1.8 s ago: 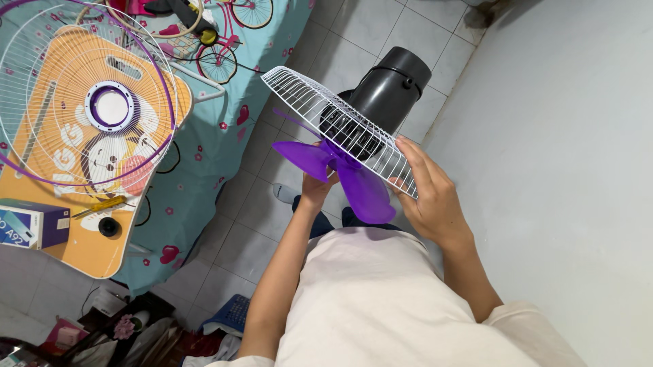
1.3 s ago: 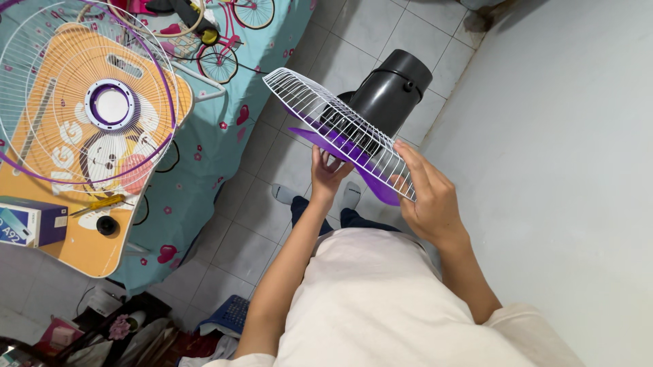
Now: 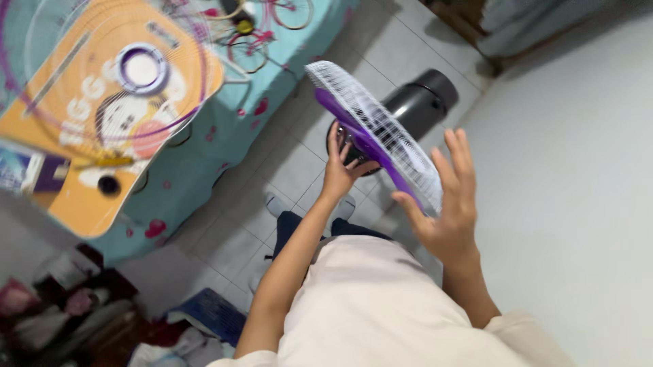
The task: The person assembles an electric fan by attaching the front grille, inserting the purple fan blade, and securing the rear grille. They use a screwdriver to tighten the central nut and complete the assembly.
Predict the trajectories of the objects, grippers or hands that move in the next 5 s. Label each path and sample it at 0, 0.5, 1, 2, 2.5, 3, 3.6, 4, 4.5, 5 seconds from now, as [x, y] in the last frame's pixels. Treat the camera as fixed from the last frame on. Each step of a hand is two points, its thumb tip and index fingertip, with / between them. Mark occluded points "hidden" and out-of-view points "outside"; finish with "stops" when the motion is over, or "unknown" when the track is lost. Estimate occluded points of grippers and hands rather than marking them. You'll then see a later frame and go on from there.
black blade nut: [108, 186] [108, 186] [131, 178] [257, 162] [363, 163] [363, 160] stops
left hand: [374, 166]/[336, 127] [172, 200]/[163, 196] [127, 183]/[102, 175] [247, 169]/[258, 158] [357, 170]/[357, 159] [364, 167]/[362, 155] [355, 163]/[359, 153] [360, 164]/[360, 152] [363, 163]/[360, 150] [365, 163]/[362, 150]
right hand: [392, 193]/[432, 153] [163, 213]/[150, 205] [94, 200]/[84, 186] [232, 176]/[228, 165] [403, 184]/[446, 144] [406, 174]/[431, 143] stops

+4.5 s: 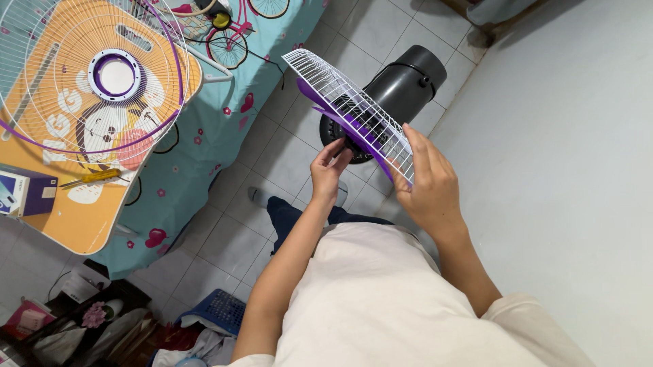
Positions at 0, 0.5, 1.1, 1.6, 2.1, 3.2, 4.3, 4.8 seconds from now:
left hand: [349, 153]/[344, 140] [351, 153]/[346, 139] [354, 156]/[345, 140] [355, 153]/[344, 143] [346, 144]/[346, 137] [344, 140]/[347, 141] [343, 145]/[346, 144] [351, 150]/[340, 146]

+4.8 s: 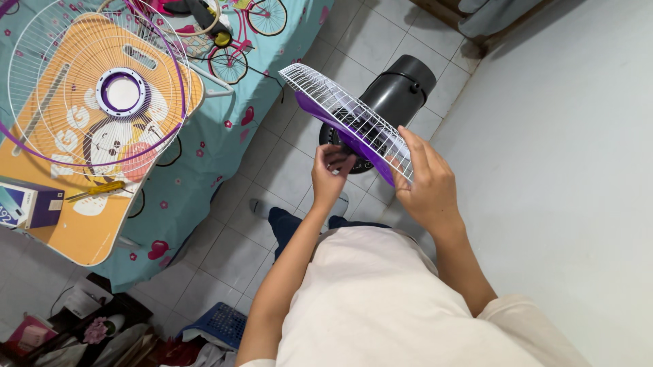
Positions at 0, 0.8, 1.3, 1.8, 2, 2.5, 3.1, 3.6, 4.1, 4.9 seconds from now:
left hand: [349, 156]/[339, 152] [340, 146]/[348, 150] [344, 150]/[346, 158] [352, 154]/[349, 151] [341, 145]/[354, 156] [347, 149]/[350, 152] [351, 153]/[343, 148] [350, 151]/[349, 149] [344, 149]/[349, 149] [354, 154]/[348, 149]
right hand: [388, 164]/[402, 128] [392, 162]/[405, 127] [388, 162]/[404, 127] [375, 169]/[404, 127] [380, 168]/[402, 128] [379, 169]/[403, 128] [383, 167]/[402, 128] stops

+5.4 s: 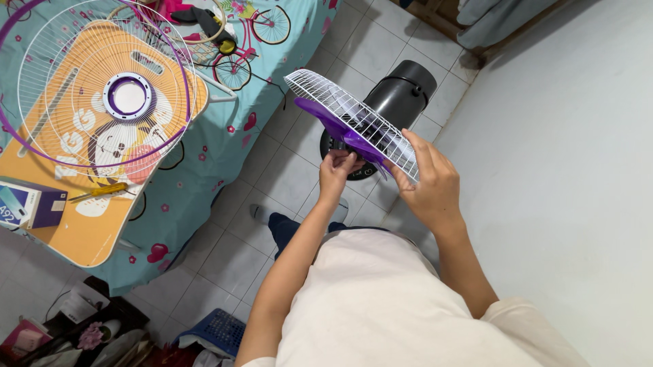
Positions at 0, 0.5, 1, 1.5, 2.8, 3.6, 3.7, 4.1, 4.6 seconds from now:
black blade nut: [343, 150] [344, 150] [344, 151] [341, 158] [196, 173] [196, 173] [196, 173] [196, 173] hidden
purple grille rim ring: [89, 73] [89, 73] [89, 73] [89, 73] [17, 102] [4, 102] outside outside [19, 125]
left hand: [351, 153]/[350, 152] [354, 155]/[353, 150] [353, 154]/[353, 148] [343, 154]/[353, 159] [106, 238]/[115, 231] [76, 236]/[86, 228] [69, 228]/[79, 219] [47, 207]/[60, 196] outside
right hand: [388, 165]/[405, 131] [387, 165]/[405, 133] [392, 166]/[404, 134] [398, 158]/[402, 135] [112, 153]/[111, 167] [84, 125]/[85, 132] [85, 124]/[87, 132] [73, 128]/[76, 136] [169, 175]/[174, 182]

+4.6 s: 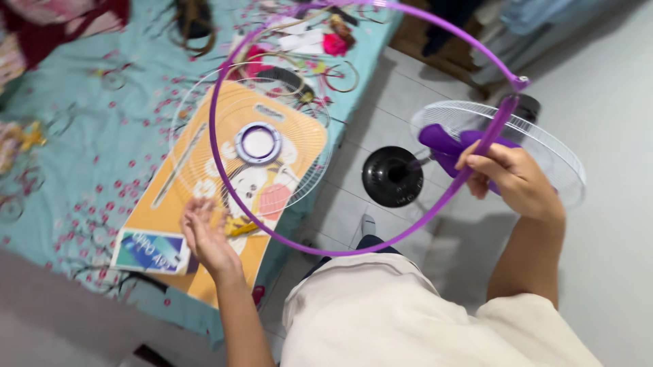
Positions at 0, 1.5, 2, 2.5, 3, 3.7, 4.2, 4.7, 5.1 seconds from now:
purple grille rim ring: [362, 127] [638, 140] [596, 106] [583, 109] [585, 104] [590, 101] [595, 97] [597, 101] [586, 111]
left hand: [192, 213]/[193, 199] [521, 130]/[543, 116] [493, 105]/[512, 90] [484, 102]/[505, 91] [488, 102]/[506, 93] [486, 103]/[507, 92] [483, 100]/[509, 90] [481, 96]/[508, 85] [470, 100]/[484, 85]
right hand: [473, 158]/[463, 165] [619, 180]/[625, 169] [591, 163]/[601, 146] [586, 164]/[592, 147] [586, 169]/[589, 154] [586, 169]/[591, 155] [585, 169]/[592, 154] [588, 170]/[590, 154] [582, 180]/[597, 165]

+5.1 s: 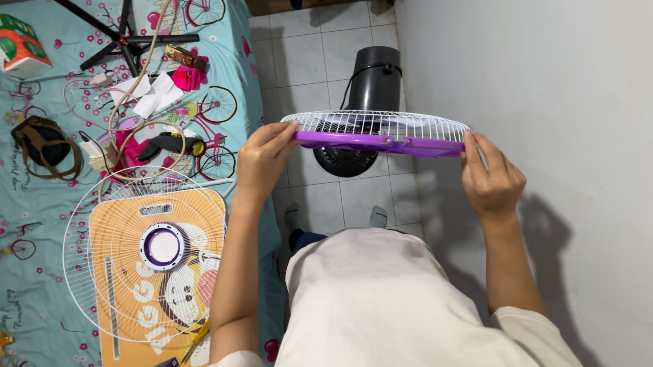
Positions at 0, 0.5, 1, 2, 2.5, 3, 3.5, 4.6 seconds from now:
white front grille with purple hub: [163, 247] [163, 247] [163, 247] [163, 247] [163, 247] [163, 247] [163, 247] [74, 220]
left hand: [298, 139]/[296, 121] [279, 147]/[262, 116] [282, 132]/[278, 121] [285, 134]/[281, 123] [273, 155]/[258, 137] [305, 205]/[303, 201] [246, 300]/[243, 297] [53, 348]/[49, 337]
right hand: [467, 146]/[467, 131] [452, 145]/[464, 135] [401, 138]/[397, 134] [406, 138]/[403, 135] [412, 155]/[412, 153] [387, 197]/[387, 195] [267, 268]/[243, 258] [74, 302]/[14, 301]

